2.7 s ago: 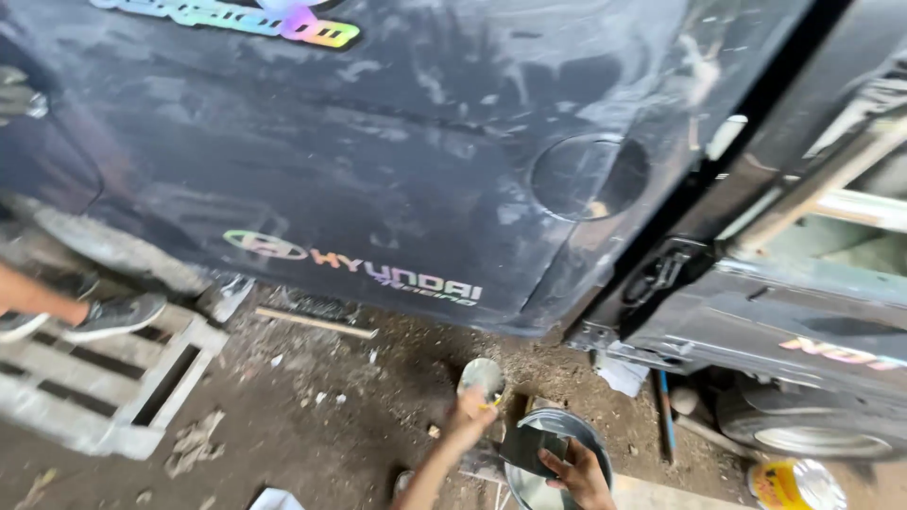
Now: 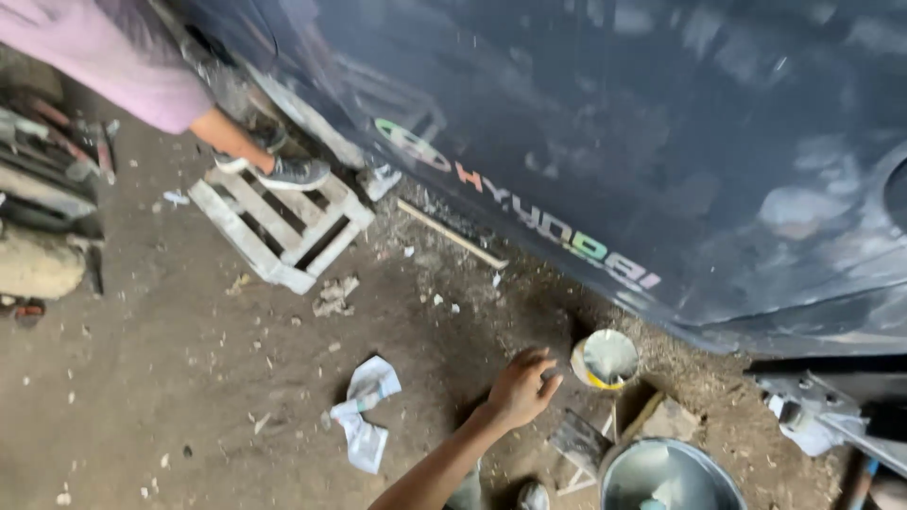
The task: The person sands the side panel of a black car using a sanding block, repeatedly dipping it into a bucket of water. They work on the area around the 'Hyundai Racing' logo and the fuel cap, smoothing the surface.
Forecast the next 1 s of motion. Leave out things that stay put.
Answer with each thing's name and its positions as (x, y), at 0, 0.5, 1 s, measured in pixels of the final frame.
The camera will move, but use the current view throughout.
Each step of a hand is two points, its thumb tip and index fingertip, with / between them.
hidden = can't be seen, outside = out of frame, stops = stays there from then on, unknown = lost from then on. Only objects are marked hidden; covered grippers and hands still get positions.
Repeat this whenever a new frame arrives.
left hand: (555, 376)/(547, 359) (556, 494)/(549, 474) (639, 408)/(630, 401)

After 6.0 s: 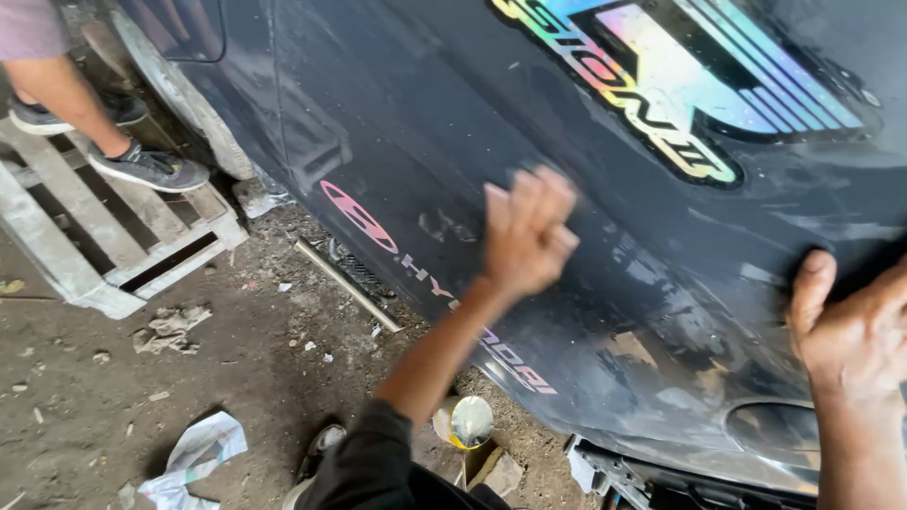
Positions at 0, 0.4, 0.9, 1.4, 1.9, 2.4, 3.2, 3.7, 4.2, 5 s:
green sandpaper sheet: (553, 191) (640, 268) (611, 228) (557, 183) (474, 131) (490, 139) (520, 152) (490, 119) (449, 124) (496, 170)
left hand: (570, 230)/(566, 187) (619, 296)/(643, 260) (616, 269)/(614, 224) (581, 213)/(564, 163) (498, 159)/(476, 123) (476, 130)/(452, 100) (550, 191)/(533, 146) (527, 152)/(506, 108) (492, 142)/(456, 114) (520, 201)/(491, 164)
right hand: (823, 288)/(903, 268) (820, 273)/outside (798, 279)/(885, 221) (778, 273)/(865, 219) (755, 272)/(841, 224) (711, 281)/(780, 224) (709, 278)/(776, 221) (701, 276)/(763, 218) (700, 270)/(764, 207) (693, 261)/(758, 199)

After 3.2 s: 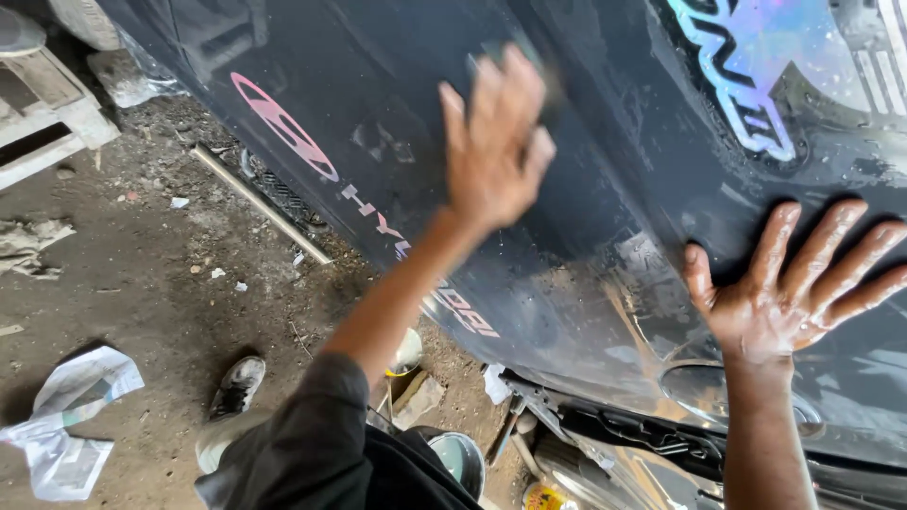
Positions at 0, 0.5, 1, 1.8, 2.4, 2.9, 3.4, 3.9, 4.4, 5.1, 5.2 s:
green sandpaper sheet: (519, 78) (486, 26) (432, 23) (485, 98) (424, 71) (399, 71) (442, 149) (557, 197) (577, 153) (678, 269) (666, 281)
left hand: (549, 135)/(536, 73) (526, 79)/(508, 13) (485, 59)/(444, 10) (509, 143)/(480, 89) (458, 93)/(403, 57) (433, 103)/(380, 69) (455, 153)/(388, 128) (590, 221)/(544, 174) (606, 196)/(564, 149) (699, 317)/(690, 262) (669, 313)/(660, 259)
right hand: (700, 256)/(791, 204) (692, 253)/(778, 200) (694, 247)/(784, 188) (692, 238)/(782, 178) (693, 221)/(786, 171) (700, 233)/(796, 175) (701, 233)/(796, 168) (748, 297)/(802, 237) (834, 364)/(897, 330) (818, 341)/(884, 303) (817, 344)/(889, 319)

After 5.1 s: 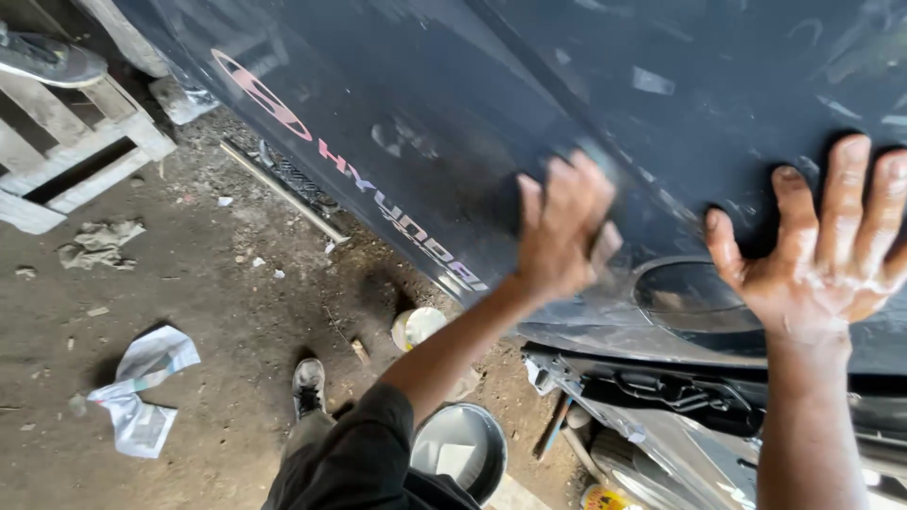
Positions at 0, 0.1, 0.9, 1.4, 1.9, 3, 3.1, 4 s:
green sandpaper sheet: (590, 176) (589, 195) (491, 173) (494, 223) (376, 118) (467, 189) (411, 152) (367, 152)
left hand: (617, 223)/(601, 167) (594, 227)/(583, 174) (499, 185)/(461, 146) (508, 246)/(487, 205) (398, 135)/(360, 108) (493, 194)/(446, 172) (448, 157)/(402, 144) (400, 158)/(368, 154)
right hand: (728, 225)/(789, 172) (724, 227)/(788, 184) (754, 236)/(775, 219) (762, 239)/(772, 232) (719, 225)/(778, 197) (711, 219)/(764, 176) (709, 220)/(761, 177) (734, 233)/(786, 205)

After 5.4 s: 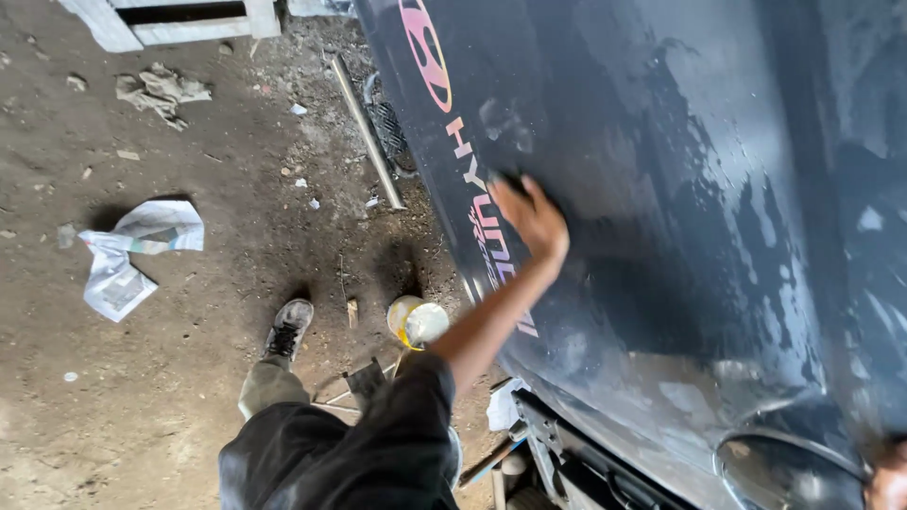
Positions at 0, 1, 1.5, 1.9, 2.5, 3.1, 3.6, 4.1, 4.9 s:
green sandpaper sheet: (507, 188) (565, 347) outside outside outside outside outside outside (449, 466)
left hand: (528, 179)/(495, 179) (575, 362)/(562, 371) outside outside outside outside outside outside outside

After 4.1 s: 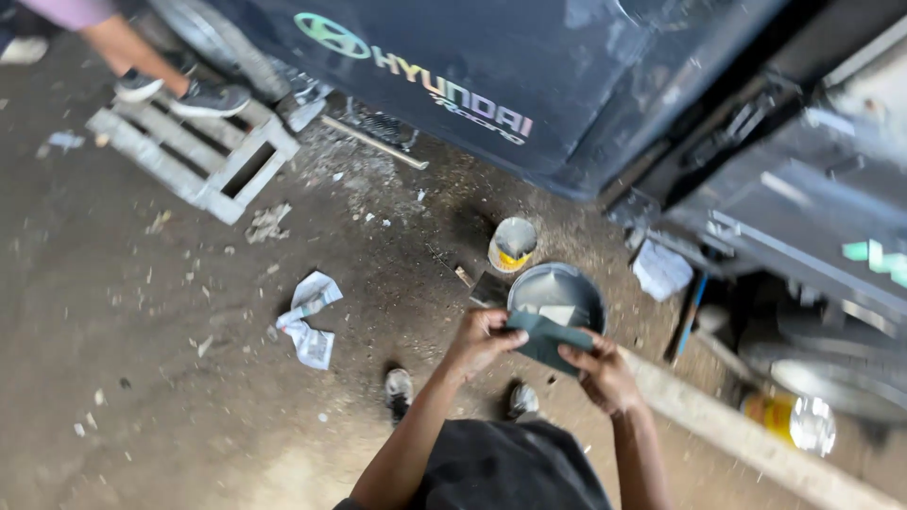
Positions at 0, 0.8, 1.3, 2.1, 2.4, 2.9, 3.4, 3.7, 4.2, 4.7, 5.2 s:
green sandpaper sheet: (548, 341) (566, 327) (621, 295) (623, 77) (568, 97) outside (574, 53) outside (553, 101) (520, 127) (543, 103)
left hand: (525, 335)/(526, 327) (497, 376)/(486, 370) (583, 313)/(563, 300) (598, 95)/(594, 76) (570, 105)/(558, 109) outside (600, 29)/(558, 43) (606, 9)/(563, 27) (569, 80)/(538, 96) (523, 112)/(513, 131) (544, 89)/(521, 112)
right hand: (566, 353)/(560, 342) (561, 331)/(559, 317) (633, 290)/(626, 289) (681, 60)/(665, 51) outside outside outside outside outside outside outside

